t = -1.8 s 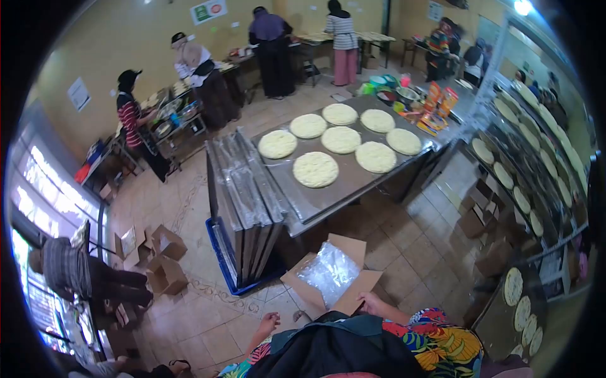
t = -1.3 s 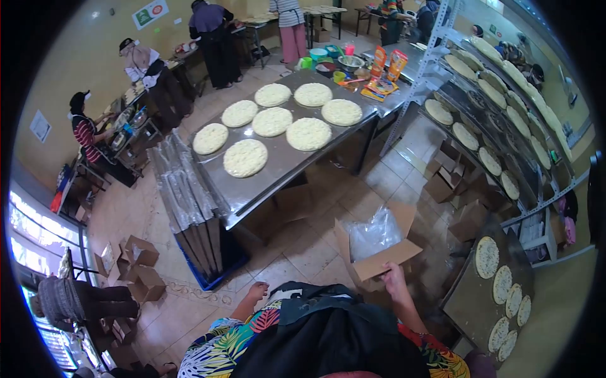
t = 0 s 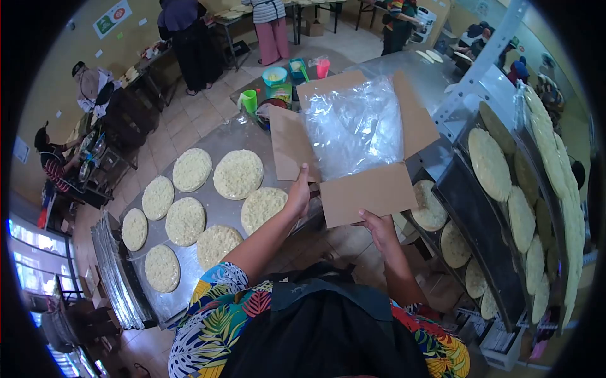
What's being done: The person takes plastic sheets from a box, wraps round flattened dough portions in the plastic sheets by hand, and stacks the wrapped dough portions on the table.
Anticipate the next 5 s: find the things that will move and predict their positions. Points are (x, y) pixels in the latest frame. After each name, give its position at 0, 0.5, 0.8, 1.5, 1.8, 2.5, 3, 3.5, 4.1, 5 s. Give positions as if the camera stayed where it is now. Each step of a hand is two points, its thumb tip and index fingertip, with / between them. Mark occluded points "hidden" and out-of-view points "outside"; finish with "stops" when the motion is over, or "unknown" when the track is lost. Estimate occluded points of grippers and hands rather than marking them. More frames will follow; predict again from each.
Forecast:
open cardboard box of plastic sheets: (354, 140) (359, 151) stops
clear plastic sheet: hidden hidden hidden hidden (369, 141) (379, 143) (401, 141) (403, 112) (484, 207) (438, 140)
left hand: (303, 165)/(314, 169) (332, 168)/(328, 174) (340, 185)/(333, 182) (335, 142)/(325, 126) (369, 138)/(364, 127) (363, 177)/(357, 161) (407, 126)/(402, 107) (371, 70)/(368, 81) (384, 72)/(364, 56) (377, 121)/(394, 120)
right hand: (362, 212)/(363, 202) (401, 200)/(409, 199) (385, 165)/(390, 155) (346, 155)/(350, 157) (372, 151)/(367, 152) (424, 136)/(419, 134) (426, 112)/(418, 108) (445, 109)/(439, 113) (520, 218)/(514, 226) (429, 172)/(438, 166)

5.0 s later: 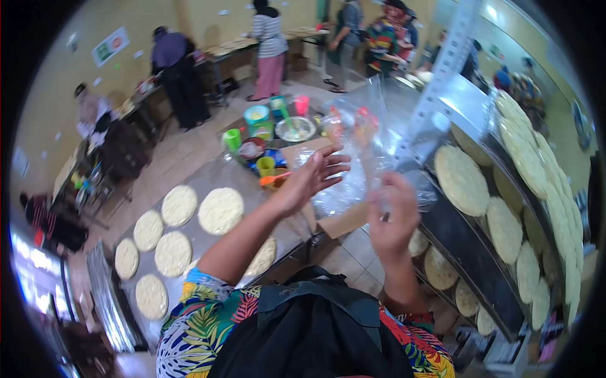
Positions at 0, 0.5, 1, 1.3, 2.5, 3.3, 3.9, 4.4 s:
clear plastic sheet: (379, 161) (189, 218) (177, 251) (179, 255) (147, 289) (178, 372) (222, 377) outside
left hand: (318, 151)/(343, 148) (191, 227)/(189, 197) (152, 251)/(161, 251) (155, 250)/(171, 263) (110, 300)/(117, 306) (183, 374)/(178, 372) (229, 377)/(231, 364) (145, 364)/(145, 362)
right hand: (373, 194)/(381, 186) (182, 234)/(186, 212) (187, 237)/(187, 237) (189, 229)/(188, 231) (164, 295)/(151, 279) (192, 365)/(194, 359) outside (137, 366)/(128, 359)

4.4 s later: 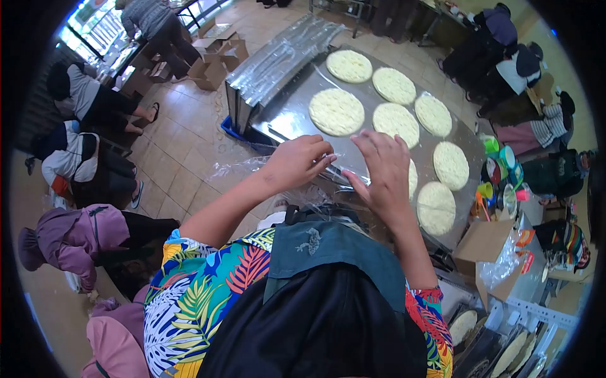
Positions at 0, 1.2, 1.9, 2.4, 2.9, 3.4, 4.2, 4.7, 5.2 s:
clear plastic sheet: (317, 184) (245, 138) (243, 150) (240, 147) (237, 139) (268, 121) (301, 142) (309, 110) (313, 126)
round flattened dough: (336, 112) (336, 112) (336, 112) (339, 110) (337, 111) (375, 113) (441, 183) (449, 178) (449, 171)
left hand: (331, 158)/(327, 155) (184, 115)/(185, 116) (143, 117)/(144, 118) (142, 119)/(143, 118) (137, 116)/(139, 115) (180, 87)/(182, 91) (244, 106)/(248, 106) (270, 108)/(268, 95) (319, 150)/(329, 126)
right hand: (352, 160)/(360, 145) (335, 131)/(333, 125) (357, 128)/(350, 139) (360, 124)/(352, 115) (358, 110)/(349, 99) (396, 122)/(388, 106) (469, 192)/(471, 175) (473, 186)/(469, 167) (464, 177)/(456, 162)

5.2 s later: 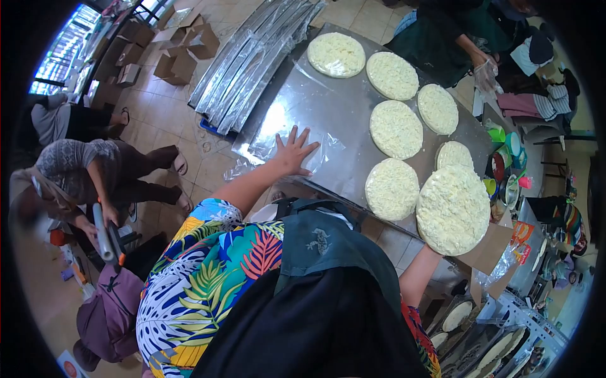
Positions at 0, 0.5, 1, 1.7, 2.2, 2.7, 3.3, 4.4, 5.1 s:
clear plastic sheet: (298, 146) (280, 156) (287, 150) (288, 150) (279, 150) (276, 159) (310, 135) (294, 144) (287, 155)
round flattened dough: (454, 210) (358, 155) (304, 140) stops
left hand: (308, 176)/(317, 143) (288, 167)/(280, 142) (252, 165)/(225, 167) (239, 176)/(238, 175) (232, 173)/(234, 174) (223, 180)/(223, 175) (299, 94)/(296, 80) (283, 104)/(282, 95) (262, 117)/(262, 107)
right hand: (468, 216)/(462, 194) (388, 151)/(375, 137) (321, 126)/(308, 122) (338, 152)/(343, 149) (252, 165)/(259, 165) (264, 212)/(264, 209) (366, 104)/(373, 93) (323, 156)/(321, 131) (343, 161)/(342, 154)

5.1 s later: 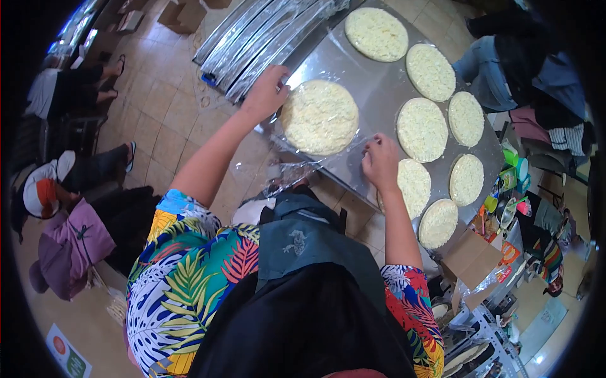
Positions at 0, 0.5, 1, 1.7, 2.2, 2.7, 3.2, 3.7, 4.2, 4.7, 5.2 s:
clear plastic sheet: (308, 137) (290, 145) (290, 144) (298, 136) (317, 130) (327, 120) (326, 121) (326, 119) (323, 114) stops
left hand: (286, 87)/(287, 75) (235, 141)/(234, 135) (235, 147)/(233, 148) (246, 104)/(255, 101) (330, 101)/(315, 106) (286, 113)/(316, 85) (320, 80)/(317, 72) (345, 126)/(354, 101) (330, 92)/(333, 67) (416, 142)/(427, 126) (497, 286)/(519, 281)
right hand: (368, 155)/(369, 149) (266, 192)/(252, 186) (262, 201)/(265, 197) (290, 191)/(291, 185) (300, 189)/(302, 183) (372, 131)/(368, 130) (367, 127)/(366, 129) (349, 123)/(364, 107) (382, 140)/(402, 132) (495, 274)/(499, 286) (495, 287)/(492, 285)

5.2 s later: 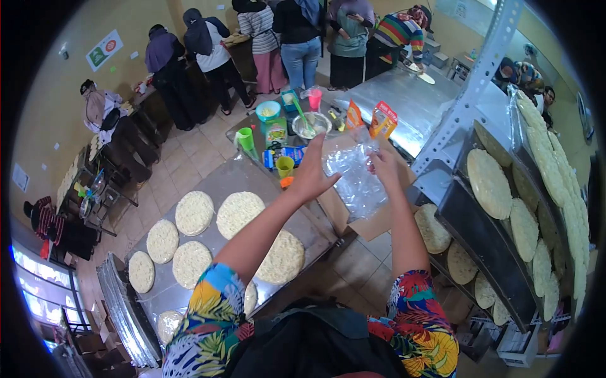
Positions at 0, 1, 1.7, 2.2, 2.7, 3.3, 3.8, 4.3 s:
clear plastic sheet: (350, 156) (279, 195) (141, 324) (146, 332) (144, 332) (158, 333) (165, 349) (169, 344)
left hand: (340, 174)/(323, 131) (254, 180)/(266, 172) (126, 328)/(127, 321) (127, 334)/(130, 326) (124, 333)/(139, 335) (153, 364)/(151, 364) (168, 375)/(168, 376) (182, 354)/(180, 354)
right hand: (370, 154)/(368, 159) (323, 183)/(309, 161) (136, 330)/(127, 319) (143, 312)/(140, 314) (140, 309)/(146, 316) (177, 286)/(182, 274) (176, 337)/(174, 339) (175, 337)/(176, 337)

